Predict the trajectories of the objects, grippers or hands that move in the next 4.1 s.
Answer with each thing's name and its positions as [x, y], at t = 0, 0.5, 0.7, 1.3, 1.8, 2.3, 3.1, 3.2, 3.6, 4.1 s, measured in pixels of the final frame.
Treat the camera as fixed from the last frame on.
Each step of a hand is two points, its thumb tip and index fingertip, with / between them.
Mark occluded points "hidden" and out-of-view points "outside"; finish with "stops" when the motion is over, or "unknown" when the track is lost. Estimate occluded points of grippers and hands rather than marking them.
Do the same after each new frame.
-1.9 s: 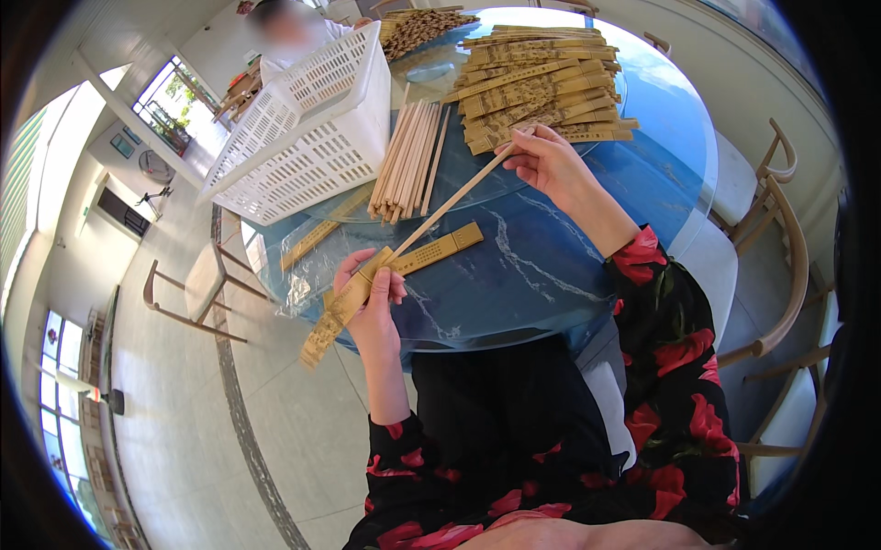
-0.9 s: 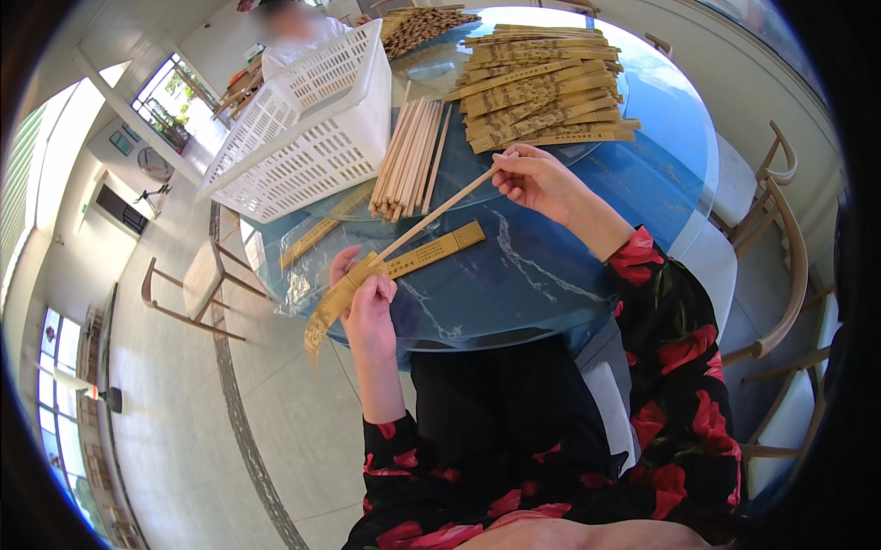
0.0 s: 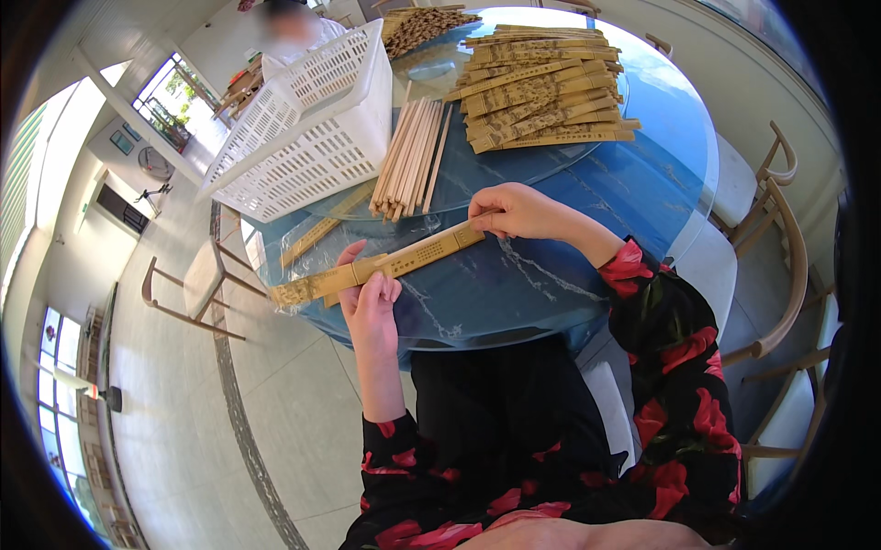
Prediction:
yellow printed paper chopstick sleeve: [330, 282] [322, 284] [338, 283] [354, 285] [358, 284] [348, 298] stops
wooden chopstick: [439, 158] [439, 158] [439, 158] [439, 158] [439, 158] [439, 151] [480, 142] [476, 142] [471, 176] [467, 180]
left hand: [376, 273]/[358, 243] [412, 275]/[393, 241] [398, 278]/[388, 245] [342, 283]/[353, 273] [372, 274]/[380, 267] [363, 277]/[365, 270] unknown
right hand: [472, 226]/[477, 227] [425, 268]/[425, 264] [434, 252]/[417, 256] [442, 232]/[423, 240] [436, 256]/[425, 264] [436, 214]/[426, 197] [563, 78]/[566, 84] [553, 87]/[556, 97] [534, 97]/[537, 104] [532, 100]/[532, 108]

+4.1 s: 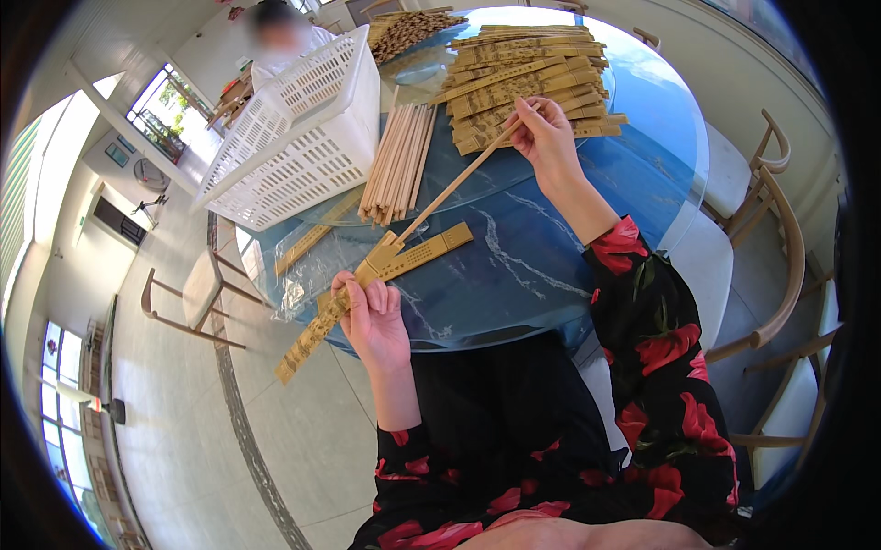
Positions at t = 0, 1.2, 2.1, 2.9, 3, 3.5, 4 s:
yellow printed paper chopstick sleeve: [339, 304] [335, 289] [376, 284] [371, 292] [370, 294] [362, 293] [350, 281]
wooden chopstick: [458, 180] [411, 257] hidden hidden hidden hidden hidden
left hand: [345, 285]/[347, 277] [286, 294]/[304, 270] [315, 279]/[324, 282] [314, 286]/[327, 291] [312, 289]/[326, 294] [314, 287]/[334, 295] [335, 272]/[352, 278]
right hand: [520, 98]/[522, 106] [454, 234]/[455, 250] [438, 258]/[407, 271] [444, 285]/[401, 267] [446, 283]/[404, 263] [458, 280]/[427, 273] [437, 284]/[417, 281]

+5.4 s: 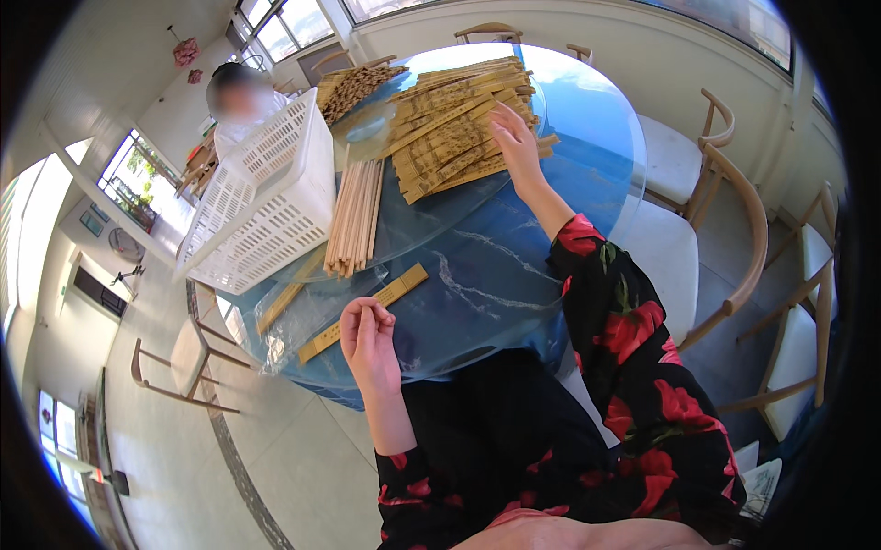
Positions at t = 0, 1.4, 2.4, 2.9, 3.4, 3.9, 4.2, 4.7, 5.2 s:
yellow printed paper chopstick sleeve: [379, 301] [378, 304] [396, 258] [337, 320] [356, 324] [356, 325] [358, 321] [354, 311] [358, 325]
left hand: [364, 310]/[370, 301] [386, 306]/[380, 292] [360, 308]/[357, 302] [346, 316]/[336, 310] [395, 309]/[388, 304] [397, 310]/[389, 304] [398, 311]/[392, 309] [413, 317]/[409, 321] [406, 313]/[394, 280]
right hand: [495, 121]/[496, 104] [426, 285]/[424, 272] [425, 197]/[424, 204] [399, 282]/[412, 301] [413, 303]/[413, 323] [414, 306]/[416, 321] [417, 307]/[422, 318] [409, 282]/[412, 289] [415, 293]/[420, 296]

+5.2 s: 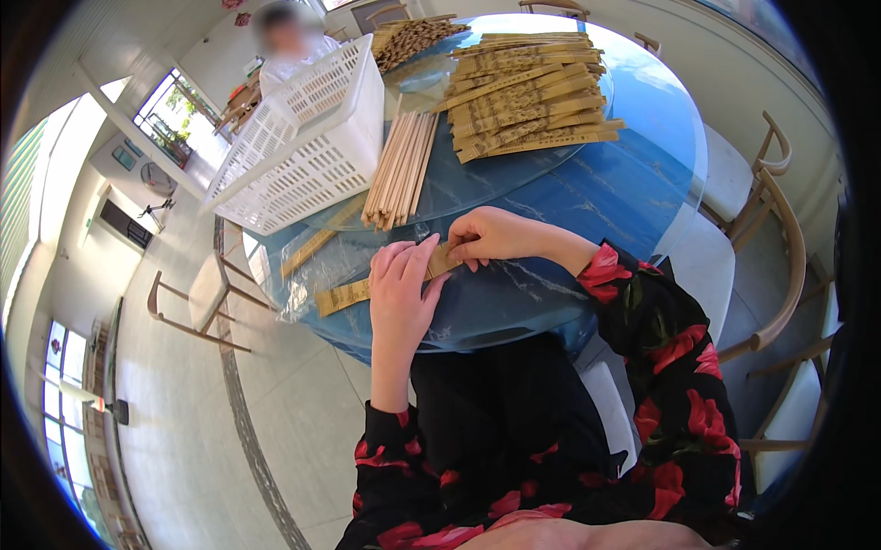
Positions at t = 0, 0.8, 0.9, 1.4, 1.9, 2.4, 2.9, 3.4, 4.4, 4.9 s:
yellow printed paper chopstick sleeve: [388, 282] [389, 309] [389, 307] [395, 305] [387, 309] [386, 308] [378, 312] [376, 315] [387, 317] [387, 302]
wooden chopstick: hidden hidden hidden hidden [431, 161] [490, 140] [487, 166] [480, 180] [477, 196] [482, 250]
left hand: [441, 276]/[434, 240] [449, 281]/[438, 254] [449, 281]/[438, 255] [453, 274]/[440, 251] [443, 274]/[429, 254] [433, 272]/[419, 250] [421, 266]/[405, 248] [422, 266]/[407, 248] [434, 271]/[419, 253] [440, 279]/[428, 251]
right hand: [453, 257]/[457, 261] [456, 265]/[467, 267] [456, 265]/[466, 267] [439, 218]/[423, 199] [435, 220]/[427, 209] [572, 70]/[564, 75] [553, 80]/[549, 89] [530, 90]/[529, 95] [472, 181]/[457, 204] [445, 258]/[448, 258]

